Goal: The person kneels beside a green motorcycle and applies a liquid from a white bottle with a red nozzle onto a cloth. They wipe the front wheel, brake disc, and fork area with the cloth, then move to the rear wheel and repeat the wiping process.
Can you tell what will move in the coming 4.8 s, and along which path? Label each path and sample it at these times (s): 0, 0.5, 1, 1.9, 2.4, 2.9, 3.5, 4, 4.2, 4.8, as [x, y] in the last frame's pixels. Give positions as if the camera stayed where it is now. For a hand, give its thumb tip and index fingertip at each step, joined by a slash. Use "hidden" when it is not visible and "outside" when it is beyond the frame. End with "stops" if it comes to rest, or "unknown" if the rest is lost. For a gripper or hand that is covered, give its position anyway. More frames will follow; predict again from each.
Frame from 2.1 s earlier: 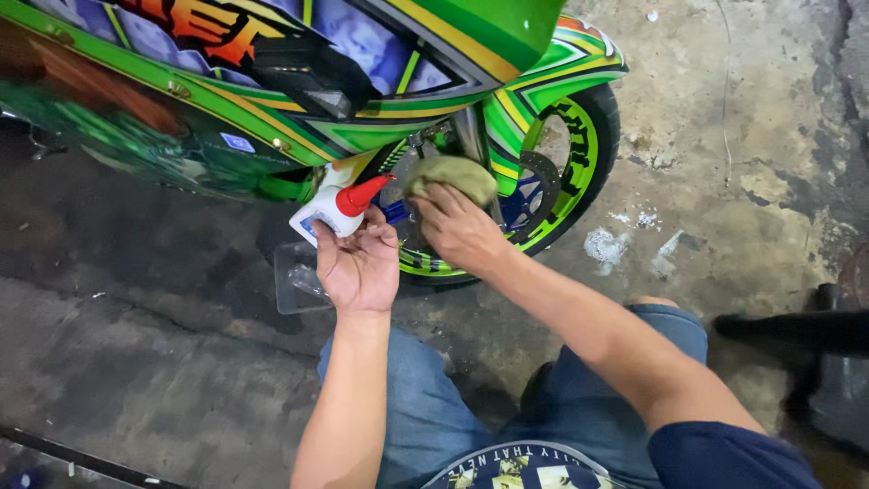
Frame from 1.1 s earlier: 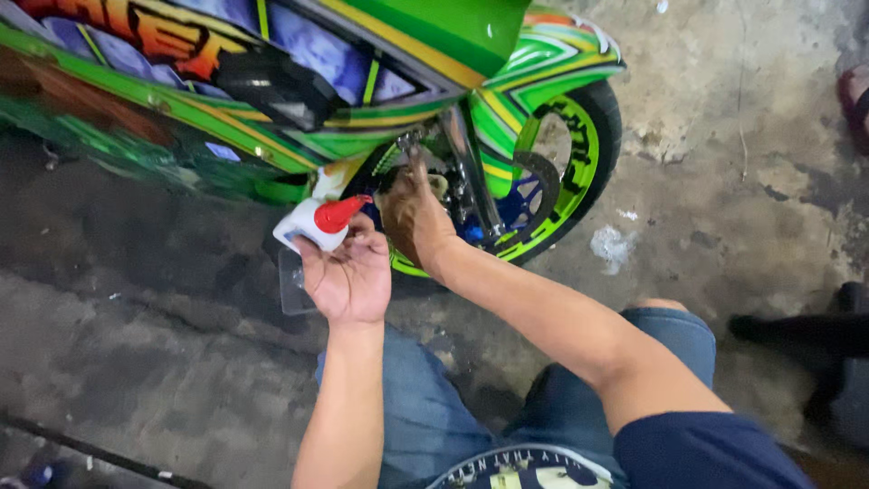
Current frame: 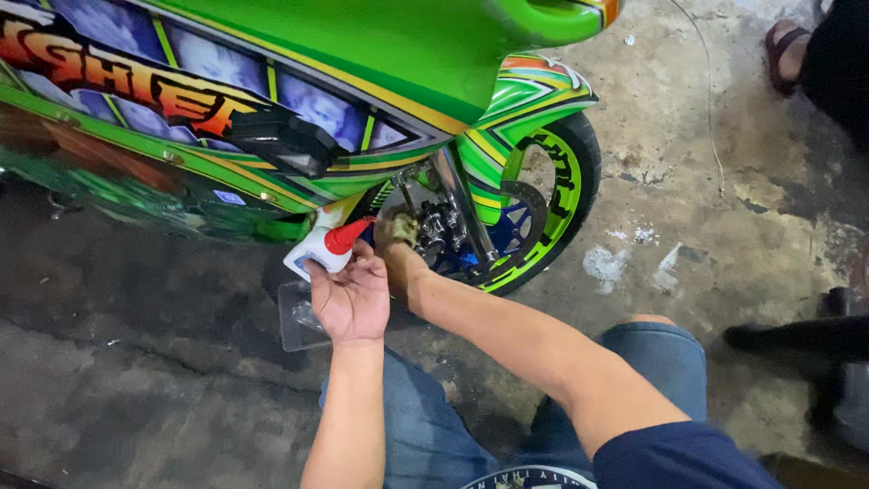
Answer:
white bottle with red nozzle: [324, 249] [315, 259] [309, 260] [274, 267] [281, 265] [293, 260] [298, 261] [307, 256] [301, 262] [302, 262]
olive green cloth: [395, 228] [425, 266] [416, 178] hidden hidden hidden [427, 200] [434, 214] [421, 200] [415, 200]
left hand: [305, 266]/[321, 238] [291, 277]/[315, 241] [284, 280]/[310, 244] [248, 289]/[276, 248] [258, 284]/[283, 248] [269, 282]/[294, 246] [273, 281]/[295, 246] [282, 274]/[309, 238] [277, 280]/[304, 243] [277, 278]/[306, 242]
right hand: [383, 274]/[376, 251] [451, 250]/[439, 245] [449, 165]/[435, 158] [370, 197]/[365, 181] [329, 183]/[323, 157] [329, 148]/[322, 136] [404, 253]/[400, 225] [400, 244]/[399, 229] [400, 230]/[399, 214] [402, 233]/[399, 216]

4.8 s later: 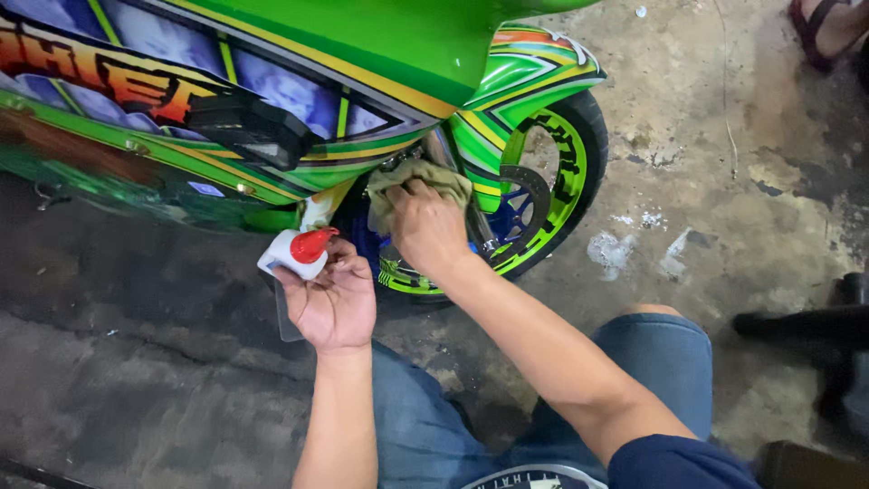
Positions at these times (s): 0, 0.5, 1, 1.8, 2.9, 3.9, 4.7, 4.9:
white bottle with red nozzle: [297, 254] [301, 249] [299, 250] [351, 232] [376, 226] [362, 232] [370, 218] [380, 219]
olive green cloth: [414, 186] [431, 204] [393, 179] [537, 156] [541, 141] [567, 153] [560, 222] [568, 155]
left hand: [271, 271]/[301, 233] [275, 270]/[299, 233] [276, 269]/[300, 231] [322, 248]/[347, 222] [346, 239]/[371, 213] [336, 248]/[364, 220] [345, 235]/[366, 206] [351, 232]/[376, 206]
right hand: [401, 221]/[398, 203] [405, 229]/[407, 215] [406, 202]/[401, 178] [545, 170]/[544, 155] [543, 169]/[541, 167] [563, 181]/[563, 179] [549, 230]/[550, 216] [558, 198]/[551, 173]

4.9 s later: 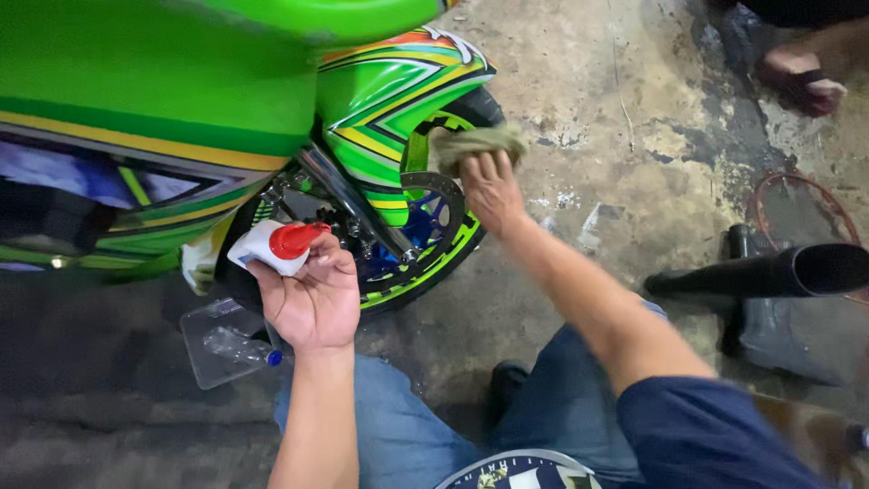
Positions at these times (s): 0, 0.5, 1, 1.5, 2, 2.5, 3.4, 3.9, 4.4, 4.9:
white bottle with red nozzle: [276, 247] [262, 264] [236, 280] [206, 312] [210, 309] [152, 342] [179, 333] [159, 334] [151, 333] [144, 346]
olive green cloth: [478, 145] [469, 211] [464, 242] [450, 254] [388, 299] [342, 303] [404, 287] [337, 306] [327, 295] [284, 264]
left hand: [244, 268]/[269, 234] [228, 293]/[253, 255] [203, 306]/[232, 267] [171, 340]/[209, 295] [174, 340]/[208, 294] [112, 379]/[149, 334] [138, 370]/[165, 325] [124, 371]/[147, 328] [119, 368]/[143, 323] [112, 379]/[137, 336]
right hand: [475, 190]/[464, 165] [472, 239]/[475, 232] [437, 276]/[437, 249] [418, 284]/[425, 253] [373, 322]/[377, 285] [341, 327]/[337, 298] [367, 315]/[365, 286] [314, 336]/[317, 287] [271, 324]/[284, 264] [223, 314]/[240, 245]

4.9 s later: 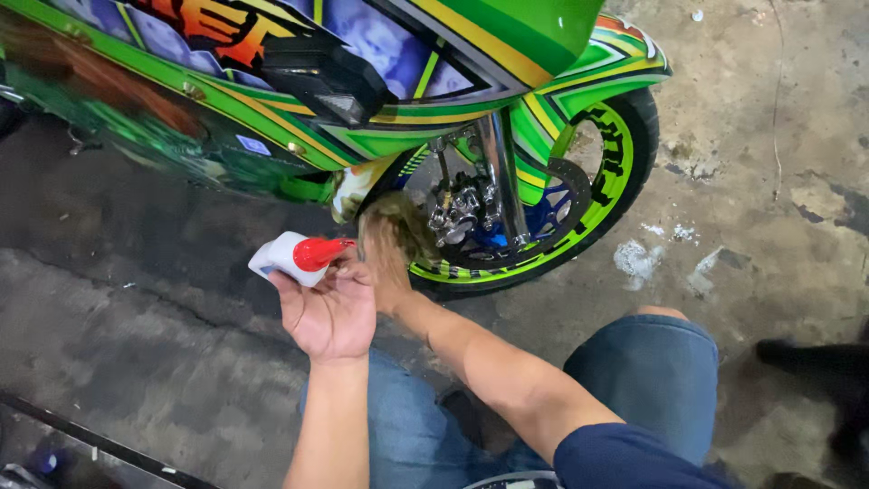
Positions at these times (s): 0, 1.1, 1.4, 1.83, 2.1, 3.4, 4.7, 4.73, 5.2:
white bottle with red nozzle: [296, 258] [317, 250] [354, 234] [416, 212] [449, 219] [403, 220] [392, 220] [390, 221] [384, 221]
olive green cloth: [398, 227] [403, 231] [445, 285] [532, 270] [558, 251] [570, 228] [557, 166] [555, 167] [565, 146]
left hand: [268, 277]/[293, 248] [288, 269]/[314, 237] [324, 253]/[354, 222] [384, 227]/[415, 199] [414, 232]/[449, 204] [371, 236]/[402, 208] [366, 236]/[386, 208] stops
right hand: [338, 257]/[367, 200] [367, 306]/[369, 261] [436, 340]/[431, 289] [537, 286]/[531, 273] [573, 259]/[575, 257] [600, 207]/[584, 203] [590, 132]/[588, 123] stops

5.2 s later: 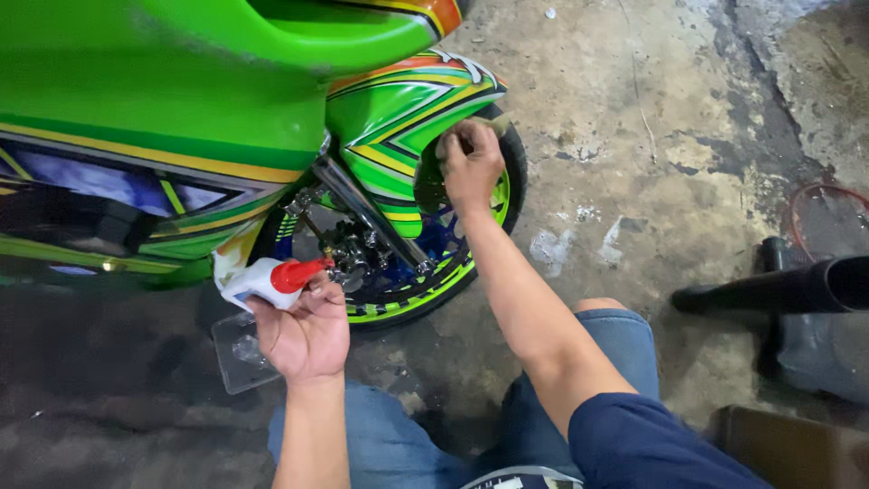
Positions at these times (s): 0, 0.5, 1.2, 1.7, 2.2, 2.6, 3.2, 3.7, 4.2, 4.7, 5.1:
white bottle with red nozzle: [272, 283] [279, 276] [260, 287] [273, 274] [273, 271] [267, 277] [231, 308] [270, 281] stops
olive green cloth: [445, 160] [451, 151] [494, 203] [494, 170] [483, 154] [507, 188] [477, 255] [491, 245] [483, 245] [479, 198] [523, 177]
left hand: [247, 307]/[267, 270] [252, 303]/[274, 266] [236, 314]/[259, 273] [249, 297]/[272, 266] [250, 293]/[270, 258] [241, 295]/[268, 263] [204, 335]/[235, 300] [240, 305]/[267, 275] [244, 304]/[269, 274] [246, 307]/[271, 270] [239, 304]/[266, 270]
right hand: [461, 140]/[465, 137] [478, 144]/[479, 140] [505, 171]/[513, 176] [487, 156]/[491, 151] [472, 176]/[454, 149] [494, 205]/[484, 191] [469, 250]/[476, 249] [480, 265]/[480, 247] [484, 255]/[479, 231] [500, 229]/[485, 199] [518, 194]/[516, 182]

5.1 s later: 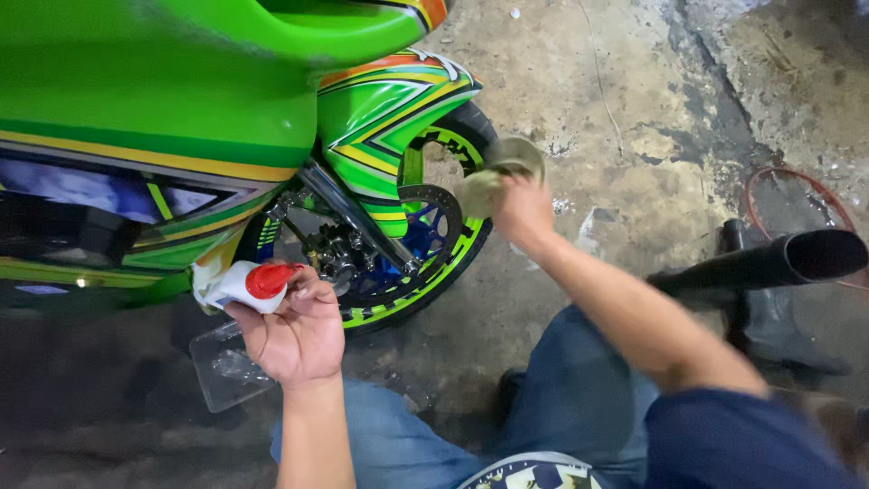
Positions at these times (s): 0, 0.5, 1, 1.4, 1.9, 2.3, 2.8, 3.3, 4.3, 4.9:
white bottle with red nozzle: [254, 285] [233, 304] [233, 310] [236, 305] [249, 292] [218, 307] [210, 328] [204, 330] [170, 330] [158, 365]
olive green cloth: [500, 173] [425, 157] [452, 166] [470, 192] [448, 154] [409, 179] [410, 170] [413, 171] [394, 228] [315, 230]
left hand: [222, 312]/[248, 276] [204, 334]/[231, 291] [205, 345]/[225, 297] [205, 335]/[228, 295] [218, 321]/[240, 279] [190, 340]/[217, 294] [183, 357]/[207, 302] [178, 364]/[205, 308] [143, 364]/[165, 314] [128, 398]/[156, 353]
right hand: [495, 189]/[493, 177] [416, 151]/[405, 150] [439, 147]/[418, 140] [460, 176]/[443, 177] [448, 174]/[439, 162] [383, 195]/[360, 167] [361, 170]/[346, 153] [358, 163]/[343, 147] [411, 243]/[388, 226] [271, 214]/[287, 200]

